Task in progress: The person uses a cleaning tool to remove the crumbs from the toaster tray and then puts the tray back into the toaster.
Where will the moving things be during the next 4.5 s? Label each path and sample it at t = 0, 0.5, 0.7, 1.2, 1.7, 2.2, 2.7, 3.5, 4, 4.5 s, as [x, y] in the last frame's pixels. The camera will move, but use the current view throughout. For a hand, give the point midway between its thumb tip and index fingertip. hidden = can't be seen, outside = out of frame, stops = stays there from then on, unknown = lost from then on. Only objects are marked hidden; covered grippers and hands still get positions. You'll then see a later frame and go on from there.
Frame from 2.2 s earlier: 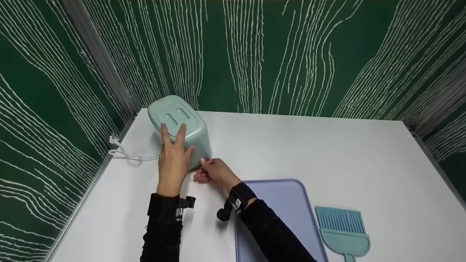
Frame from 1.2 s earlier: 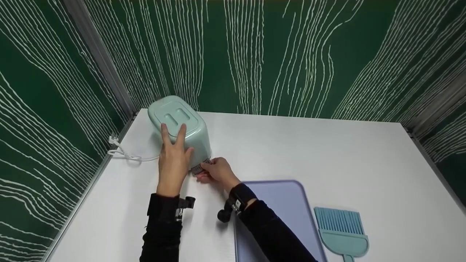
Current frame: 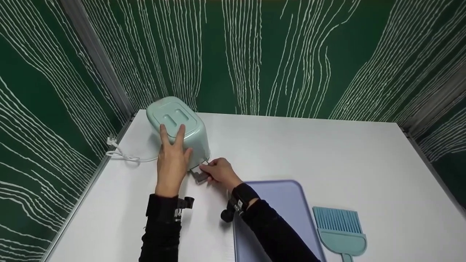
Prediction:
metal toaster crumb tray: [200, 173] [200, 174] [201, 174] [202, 174] [204, 174] [207, 175] [209, 176] [210, 176] [213, 176] [216, 177]
right hand: [213, 167] [214, 171] [214, 172] [215, 175] [218, 177] [222, 179] [224, 179] [226, 179] [231, 181] [235, 182]

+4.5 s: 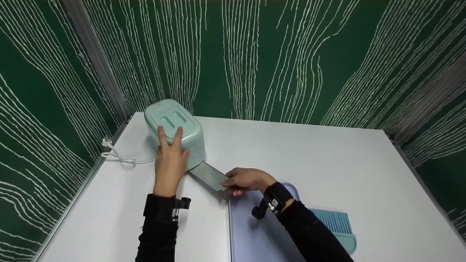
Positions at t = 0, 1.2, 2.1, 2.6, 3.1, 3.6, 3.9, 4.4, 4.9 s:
metal toaster crumb tray: [212, 179] [223, 180] [241, 174] [254, 171] [262, 172] [267, 172] [271, 172] [276, 172] [278, 170]
left hand: [195, 138] [194, 138] [196, 139] [196, 141] [198, 141] [201, 142] [203, 141] [212, 138] [229, 140]
right hand: [231, 184] [243, 186] [261, 183] [272, 182] [280, 183] [285, 183] [288, 184] [293, 186] [293, 183]

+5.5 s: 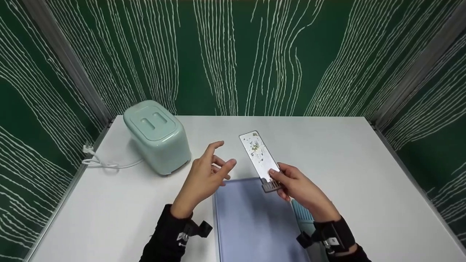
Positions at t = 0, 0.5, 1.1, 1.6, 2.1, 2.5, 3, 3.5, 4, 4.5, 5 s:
metal toaster crumb tray: [260, 160] [257, 160] [251, 160] [250, 161] [250, 161] [250, 162] stops
left hand: [240, 150] [256, 160] [267, 168] [267, 167] [264, 162] [263, 163] [264, 166] stops
right hand: [276, 171] [271, 170] [265, 173] [262, 172] [263, 173] [265, 170] [266, 177] [285, 184] [319, 207] [337, 235] [335, 250]

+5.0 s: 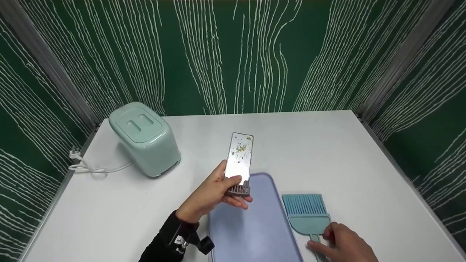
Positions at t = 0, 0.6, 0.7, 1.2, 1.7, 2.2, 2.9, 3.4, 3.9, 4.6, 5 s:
metal toaster crumb tray: [239, 162] [238, 162] [238, 162] [238, 162] [236, 163] [236, 168] [231, 178] [227, 182] [224, 190] [216, 193] [215, 192]
light blue hand brush: [307, 216] [306, 211] [306, 211] [306, 207] [306, 202] [304, 197] [295, 179] [274, 168] [258, 162] [239, 165] [239, 166]
left hand: [251, 165] [250, 165] [250, 165] [250, 166] [248, 168] [244, 174] [236, 186] [229, 187] [225, 190] [219, 195] [219, 193]
right hand: [325, 241] [330, 239] [331, 237] [331, 225] [328, 224] [330, 215] [323, 195] [311, 182] [293, 176] [275, 180] [275, 181]

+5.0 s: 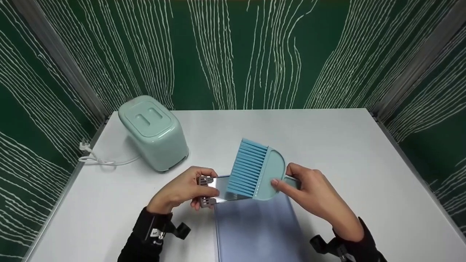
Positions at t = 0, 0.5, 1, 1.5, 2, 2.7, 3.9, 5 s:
metal toaster crumb tray: [224, 189] [224, 190] [230, 199] [232, 198] [230, 194] [231, 194] [232, 194] [214, 186]
light blue hand brush: [258, 170] [258, 171] [254, 172] [251, 173] [258, 175] [270, 180] [276, 175] [248, 186]
right hand: [286, 181] [285, 180] [282, 182] [280, 183] [287, 184] [301, 188] [310, 186] [279, 194]

